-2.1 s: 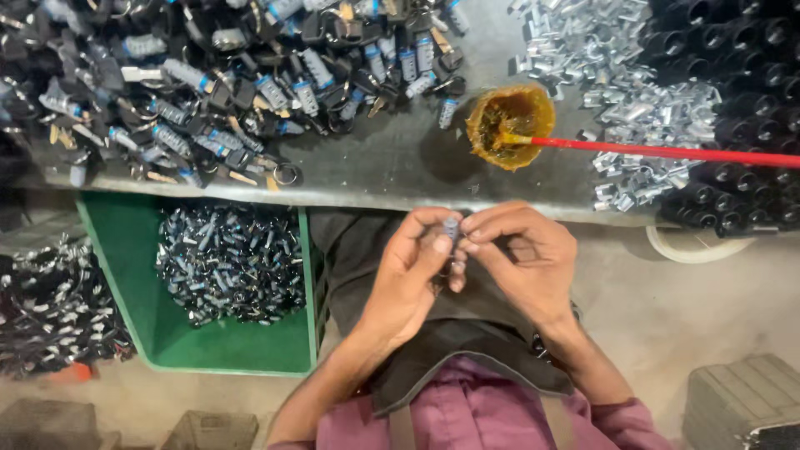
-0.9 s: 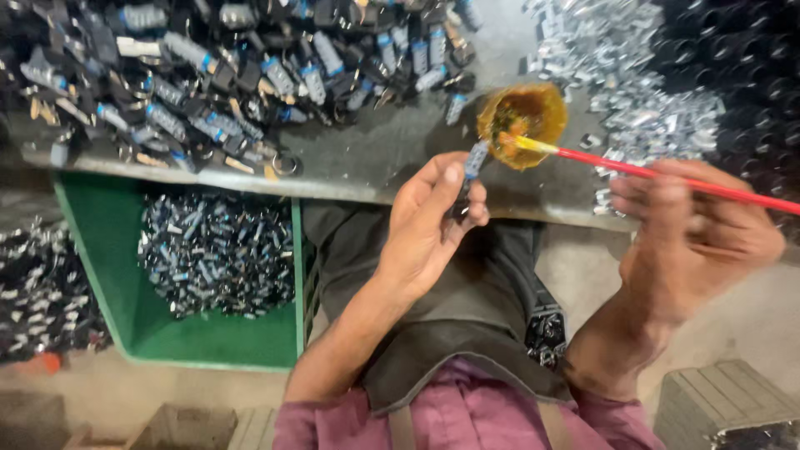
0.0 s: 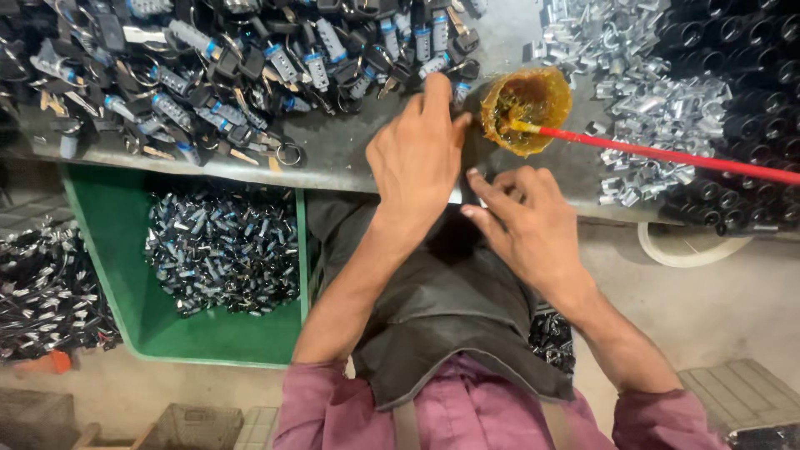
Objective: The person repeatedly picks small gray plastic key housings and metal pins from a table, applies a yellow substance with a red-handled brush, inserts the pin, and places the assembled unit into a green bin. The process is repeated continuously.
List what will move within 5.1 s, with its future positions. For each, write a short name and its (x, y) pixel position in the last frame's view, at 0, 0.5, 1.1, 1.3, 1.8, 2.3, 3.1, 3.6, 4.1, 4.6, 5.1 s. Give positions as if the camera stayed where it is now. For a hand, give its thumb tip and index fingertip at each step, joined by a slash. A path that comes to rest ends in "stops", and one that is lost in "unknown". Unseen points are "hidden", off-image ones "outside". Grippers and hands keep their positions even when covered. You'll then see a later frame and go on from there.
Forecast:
red-handled brush: (656, 154) (656, 154) (656, 154) (656, 154) (656, 154) (656, 154) (656, 154) (656, 154) (660, 184) (647, 167) (647, 167)
gray lock cylinder with keys: (461, 93) (435, 200) (445, 212) (458, 200) (458, 193) (458, 179) (457, 229) (466, 246) (472, 141) (298, 219) hidden
gray lock cylinder with keys: (434, 65) (434, 65) (434, 65) (434, 65) (434, 65) (434, 65) (434, 65) (434, 65) (434, 65) (434, 65) (418, 82)
left hand: (465, 126)/(439, 107) (417, 186)/(445, 196) (467, 213)/(463, 213) (473, 201)/(460, 207) (479, 187)/(466, 192) (471, 176)/(453, 174) (450, 239)/(440, 226) (462, 246)/(456, 235) (460, 167)/(457, 153) (293, 230)/(293, 208) (415, 96)/(421, 76)
right hand: (469, 215)/(472, 179) (482, 222)/(484, 211) (480, 229)/(485, 217) (491, 215)/(493, 204) (495, 207)/(500, 191) (505, 198)/(511, 200) (467, 235)/(483, 231) (513, 241)/(555, 177) (675, 186)/(668, 179) (512, 223)/(511, 196) (462, 215)/(457, 196)

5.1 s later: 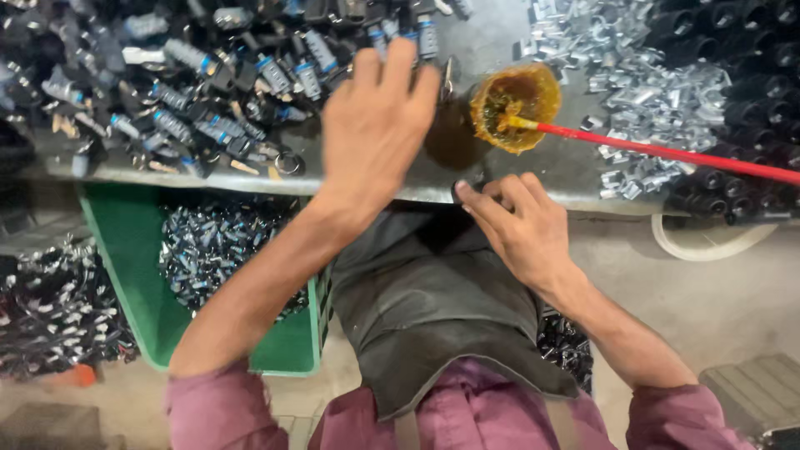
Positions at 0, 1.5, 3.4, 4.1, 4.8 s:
gray lock cylinder with keys: (414, 80) (456, 236) hidden hidden hidden
left hand: (414, 94)/(419, 74) (439, 238)/(462, 224) unknown
right hand: (468, 212)/(462, 193) (487, 244)/(527, 193) (486, 210)/(480, 202) (466, 249)/(478, 237) (467, 252)/(476, 242)

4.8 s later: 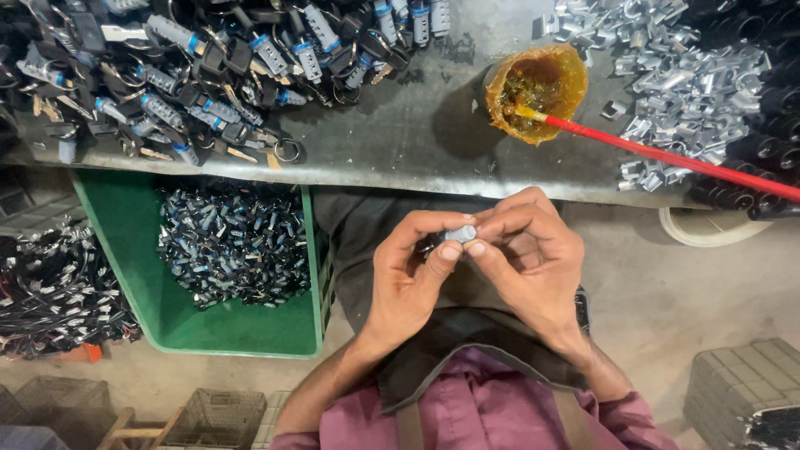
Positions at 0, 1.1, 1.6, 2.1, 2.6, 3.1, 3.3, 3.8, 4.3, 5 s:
gray lock cylinder with keys: (460, 234) (415, 251) (509, 253) (499, 264) (422, 212) hidden hidden hidden hidden hidden
gray lock cylinder with keys: hidden hidden hidden hidden hidden hidden hidden (451, 120) (436, 95) (436, 95)
gray lock cylinder with keys: hidden hidden hidden hidden hidden hidden hidden outside (395, 78) (395, 78)
left hand: (456, 247)/(463, 225) (423, 265)/(430, 239) (492, 265)/(503, 237) (473, 270)/(485, 250) (403, 222)/(420, 218) (276, 239)/(273, 232) (424, 80)/(434, 60) (404, 13)/outside (407, 140)/(404, 116) (458, 190)/(454, 195)
right hand: (474, 245)/(484, 235) (471, 278)/(486, 262) (478, 302)/(507, 283) (486, 322)/(509, 291) (487, 218)/(484, 181) (480, 207)/(477, 179) (488, 205)/(485, 191) (502, 208)/(512, 200) (482, 209)/(492, 202) (482, 202)/(485, 194)

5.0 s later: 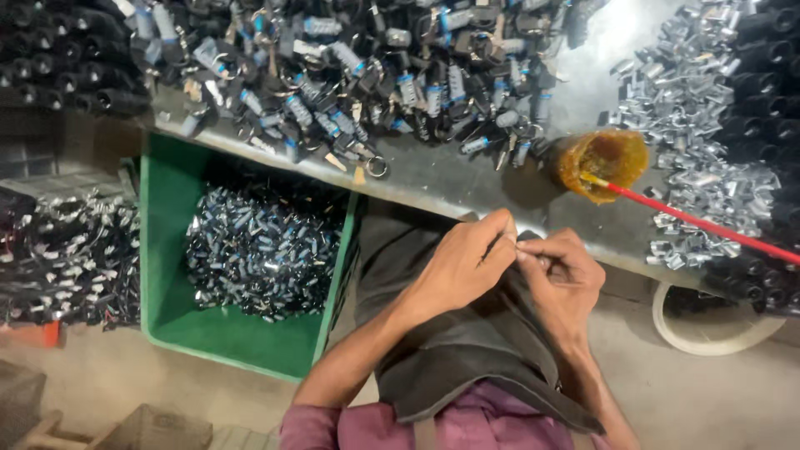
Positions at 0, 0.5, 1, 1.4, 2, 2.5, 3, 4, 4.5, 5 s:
gray lock cylinder with keys: (475, 145) (474, 142) (457, 124) (460, 165) (479, 221) (480, 215) (458, 245) (475, 248) (493, 247) (490, 243)
left hand: (507, 236)/(501, 240) (473, 173)/(467, 149) (455, 121)/(445, 116) (437, 141)/(441, 154) (480, 237)/(480, 199) (469, 234)/(464, 218) (454, 265)/(453, 229) (465, 248)/(471, 219) (476, 262)/(473, 239) (479, 256)/(492, 239)
right hand: (519, 253)/(525, 246) (554, 254)/(560, 255) (508, 263)/(519, 257) (474, 225)/(489, 217) (493, 240)/(507, 230) (483, 251)/(493, 238) (481, 268)/(489, 255) (511, 234)/(512, 226) (509, 253)/(519, 243) (496, 265)/(511, 257)

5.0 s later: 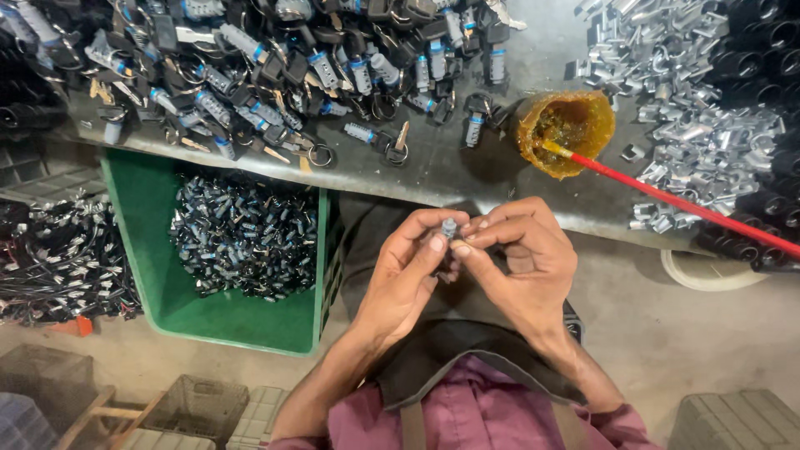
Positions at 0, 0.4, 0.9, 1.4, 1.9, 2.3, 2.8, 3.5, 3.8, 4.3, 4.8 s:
red-handled brush: (671, 199) (671, 199) (671, 199) (683, 213) (676, 223) (676, 223) (676, 223) (676, 223) (692, 214) (672, 218) (672, 218)
gray lock cylinder with keys: (474, 129) (474, 129) (474, 129) (474, 129) (474, 129) (474, 129) (474, 129) (474, 129) (474, 129) (474, 129) (453, 147)
gray lock cylinder with keys: (449, 229) (455, 238) (468, 266) (512, 166) hidden hidden hidden hidden hidden hidden hidden
gray lock cylinder with keys: (361, 132) (361, 132) (361, 132) (361, 132) (361, 132) (345, 209) (486, 234) (483, 254) (505, 173) (407, 260) hidden
left hand: (442, 242)/(457, 220) (443, 248)/(459, 227) (452, 267)/(472, 251) (484, 178)/(504, 176) (344, 181)/(343, 155) (361, 212)/(350, 198) (474, 245)/(485, 227) (465, 258)/(483, 244) (481, 184)/(494, 179) (404, 245)/(407, 232) (445, 155)/(430, 145)
right hand: (461, 249)/(476, 241) (465, 257)/(477, 245) (510, 274)/(557, 222) (712, 212)/(702, 208) (505, 238)/(510, 205) (501, 224)/(494, 199) (496, 255)/(510, 249) (538, 268)/(588, 216) (684, 205)/(688, 204) (591, 231)/(597, 206) (483, 227)/(495, 188)

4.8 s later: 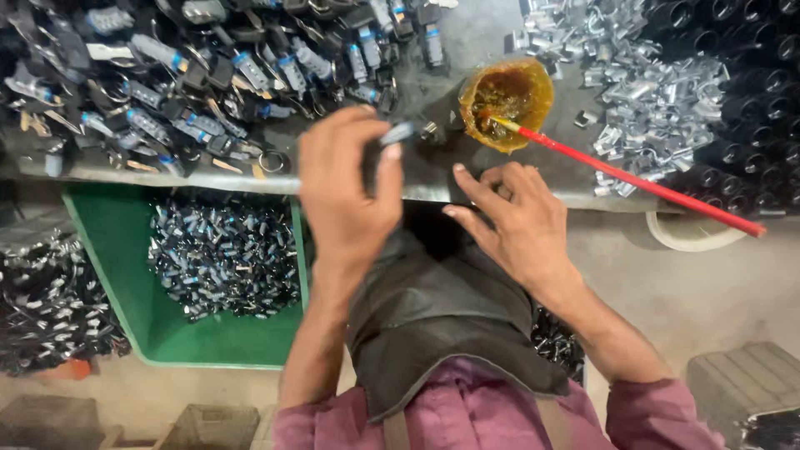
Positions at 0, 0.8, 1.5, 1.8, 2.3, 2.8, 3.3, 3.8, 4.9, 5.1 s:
red-handled brush: (628, 177) (628, 177) (628, 177) (631, 176) (652, 173) (638, 135) (649, 187) (639, 80) stops
gray lock cylinder with keys: (396, 134) (453, 222) (462, 239) (447, 207) (473, 153) (271, 255) (451, 177) hidden hidden hidden
gray lock cylinder with keys: (365, 94) (365, 94) (365, 94) (365, 94) (365, 94) (365, 94) (365, 94) (365, 94) (435, 214) (439, 219)
left hand: (396, 144)/(378, 136) (440, 231)/(457, 216) (447, 239)/(474, 230) (428, 230)/(441, 207) (445, 170)/(465, 160) (288, 259)/(301, 243) (420, 196)/(433, 187) (259, 253)/(262, 239) (431, 229)/(443, 207) (433, 232)/(445, 212)
right hand: (453, 214)/(458, 173) (463, 236)/(473, 227) (469, 251)/(493, 226) (570, 189)/(629, 160) (689, 172)/(683, 170) (649, 126)/(646, 130) (655, 185)/(636, 181) (479, 210)/(473, 171) (452, 228)/(463, 219) (456, 230)/(466, 221)

